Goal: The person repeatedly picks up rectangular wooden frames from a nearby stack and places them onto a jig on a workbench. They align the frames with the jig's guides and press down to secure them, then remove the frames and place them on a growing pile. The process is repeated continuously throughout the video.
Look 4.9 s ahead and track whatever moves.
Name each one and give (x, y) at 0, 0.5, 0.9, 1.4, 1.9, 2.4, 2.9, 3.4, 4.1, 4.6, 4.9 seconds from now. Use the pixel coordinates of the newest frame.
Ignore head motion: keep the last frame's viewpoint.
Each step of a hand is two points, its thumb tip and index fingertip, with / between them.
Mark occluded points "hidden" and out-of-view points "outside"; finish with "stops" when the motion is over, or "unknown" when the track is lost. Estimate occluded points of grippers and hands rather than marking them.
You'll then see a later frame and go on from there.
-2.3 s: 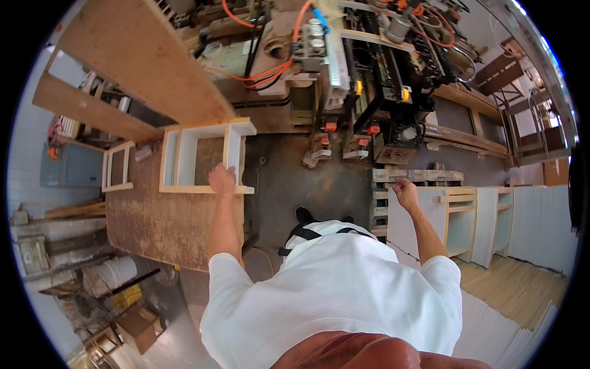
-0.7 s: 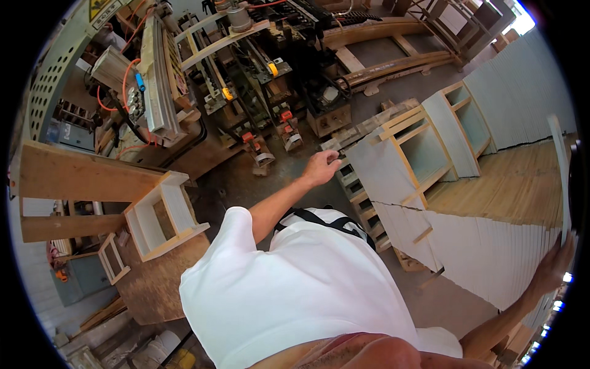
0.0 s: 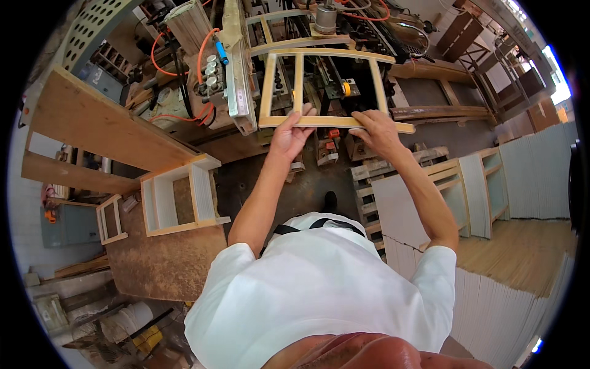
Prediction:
rectangular wooden frame: (293, 30) (293, 30) (293, 30) (293, 30) (293, 30) (282, 34) (307, 62) (312, 125) (292, 215) (276, 203) (241, 215)
rectangular wooden frame: (327, 89) (314, 69) (316, 66) (306, 44) (284, 23) (283, 25) (283, 26) (281, 28) (285, 29) (281, 29) (279, 30)
left hand: (298, 112)/(306, 105) (276, 105)/(280, 98) (277, 107)/(280, 100) (267, 75)/(273, 72) (280, 58)/(287, 59) (273, 54)/(284, 53) (301, 92)/(309, 91) (307, 172)/(315, 169) (287, 222)/(287, 222) (296, 217)/(293, 215) (269, 242)/(263, 235)
right hand: (356, 129)/(357, 114) (332, 113)/(330, 100) (335, 114)/(331, 100) (321, 72)/(318, 65) (306, 42)/(304, 41) (297, 48)/(290, 43) (297, 46)/(291, 43) (290, 47)/(285, 45) (288, 47)/(283, 47) (292, 48)/(285, 41) (292, 48)/(282, 39)

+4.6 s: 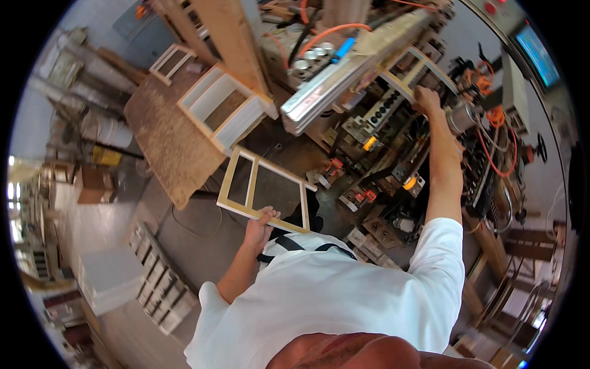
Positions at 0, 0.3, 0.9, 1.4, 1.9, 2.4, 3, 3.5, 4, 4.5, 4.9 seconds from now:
rectangular wooden frame: (267, 191) (232, 172) (211, 112) (212, 104) (224, 108) stops
rectangular wooden frame: (422, 81) (421, 80) (432, 104) stops
rectangular wooden frame: hidden hidden hidden hidden hidden hidden outside (422, 269) (397, 143) (395, 137) (398, 136)
left hand: (270, 214)/(271, 210) (230, 208)/(233, 199) (178, 122)/(184, 118) (218, 123)/(211, 121) (232, 124)/(224, 115) (322, 248)/(331, 239) (338, 306)/(349, 299) (395, 250)/(406, 260) (357, 135)/(367, 138) (349, 130)/(358, 130) (346, 131)/(355, 130)
right hand: (415, 104)/(416, 93) (415, 104)/(416, 89) (374, 137)/(381, 130) (338, 248)/(345, 245) (330, 273)/(341, 271) unknown

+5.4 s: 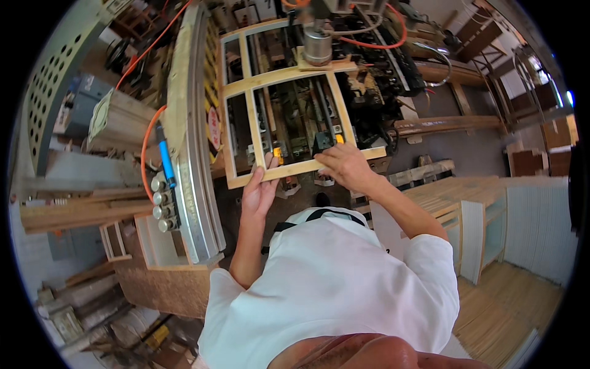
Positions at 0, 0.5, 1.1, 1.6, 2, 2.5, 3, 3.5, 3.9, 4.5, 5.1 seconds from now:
rectangular wooden frame: (272, 54) (272, 54) (263, 60) (275, 92) (290, 161) (288, 225) (279, 250) (257, 244) (208, 280) (172, 239) (169, 237)
rectangular wooden frame: (289, 125) (273, 78) (261, 52) (260, 54) (260, 55) (261, 54) (262, 55) (258, 58) (259, 55) (277, 69) (277, 69)
left hand: (258, 169)/(264, 156) (245, 121)/(254, 114) (249, 85)/(268, 82) (267, 116)/(277, 114) (295, 199)/(304, 190) (286, 258)/(291, 250) (277, 249)/(277, 247) (284, 256)/(278, 249) (221, 300)/(214, 294) (165, 261)/(173, 265) (196, 247)/(190, 248)
right hand: (324, 174)/(320, 158) (307, 110)/(300, 101) (279, 76)/(273, 72) (283, 75)/(274, 71) (281, 75)/(274, 72) (277, 72)/(269, 69) (273, 74)/(268, 72) (278, 75)/(272, 67) (276, 72)/(269, 57) (310, 201)/(312, 192) (348, 248)/(351, 240)

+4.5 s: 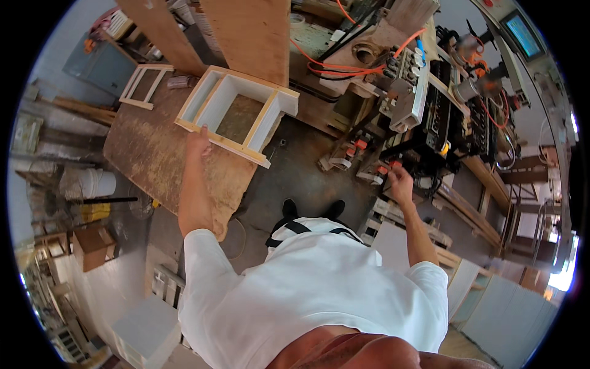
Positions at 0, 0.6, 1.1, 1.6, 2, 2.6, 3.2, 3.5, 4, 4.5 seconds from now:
rectangular wooden frame: hidden hidden hidden outside outside (472, 221) (431, 120) (429, 111) (432, 97) (434, 61)
left hand: (206, 127)/(207, 138) (252, 138)/(241, 136) (350, 203)/(351, 191) (383, 264)/(386, 256) (390, 263)/(391, 253) (445, 198)/(449, 202) (391, 114)/(395, 114) (388, 108)/(392, 107) (392, 93)/(395, 94) (415, 109)/(415, 111)
right hand: (391, 173)/(394, 168) (381, 234)/(385, 230) (454, 351)/(465, 352) outside outside (461, 255)/(469, 244) (429, 163)/(434, 154) (429, 151)/(433, 142) (432, 134)/(436, 125) (437, 86)/(436, 84)

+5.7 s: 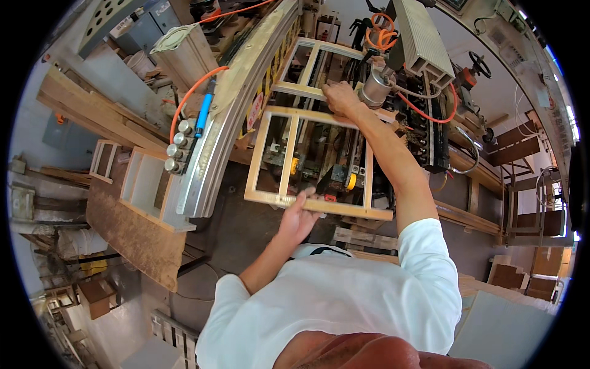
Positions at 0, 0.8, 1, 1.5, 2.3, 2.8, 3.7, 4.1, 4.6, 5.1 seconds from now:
rectangular wooden frame: (315, 159) (250, 260) (242, 259) (230, 250) (153, 221) (157, 186) stops
rectangular wooden frame: (324, 72) (327, 71) (325, 71) (322, 72) (308, 80) (343, 94) stops
rectangular wooden frame: hidden hidden hidden hidden hidden hidden hidden hidden outside (388, 331)
left hand: (301, 193)/(313, 191) (245, 258)/(247, 259) (242, 258)/(243, 258) (243, 264)/(244, 258) (136, 248)/(138, 239) (142, 200)/(145, 211) (204, 208)/(196, 196) (317, 294)/(322, 282) (332, 314)/(338, 302) (336, 313)/(362, 309)
right hand: (331, 99)/(330, 93) (329, 94)/(325, 91) (330, 93)/(325, 90) (331, 94)/(329, 86) (304, 111)/(308, 96) (319, 237)/(324, 230) (355, 339)/(364, 338) unknown

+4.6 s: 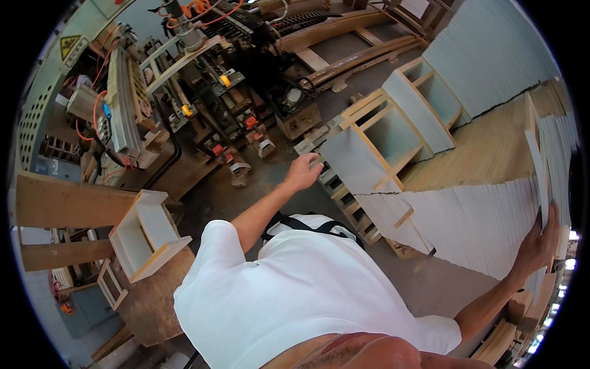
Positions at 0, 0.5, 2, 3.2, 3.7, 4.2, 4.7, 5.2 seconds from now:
rectangular wooden frame: (175, 57) (175, 57) (175, 57) (175, 57) (175, 57) (164, 64) (182, 89) (195, 136)
rectangular wooden frame: (537, 161) (285, 63) (191, 87) (170, 59) (166, 59) stops
left hand: (321, 165)/(317, 156) (241, 98)/(270, 90) (161, 134)/(166, 130) (165, 110)/(171, 106) (173, 82)/(185, 80) (167, 90)/(177, 84) (208, 119)/(213, 113) (224, 180)/(229, 174)
right hand: (544, 215)/(551, 203) (312, 91)/(294, 75) (206, 111)/(205, 104) (183, 75)/(184, 74) (178, 69)/(176, 69) stops

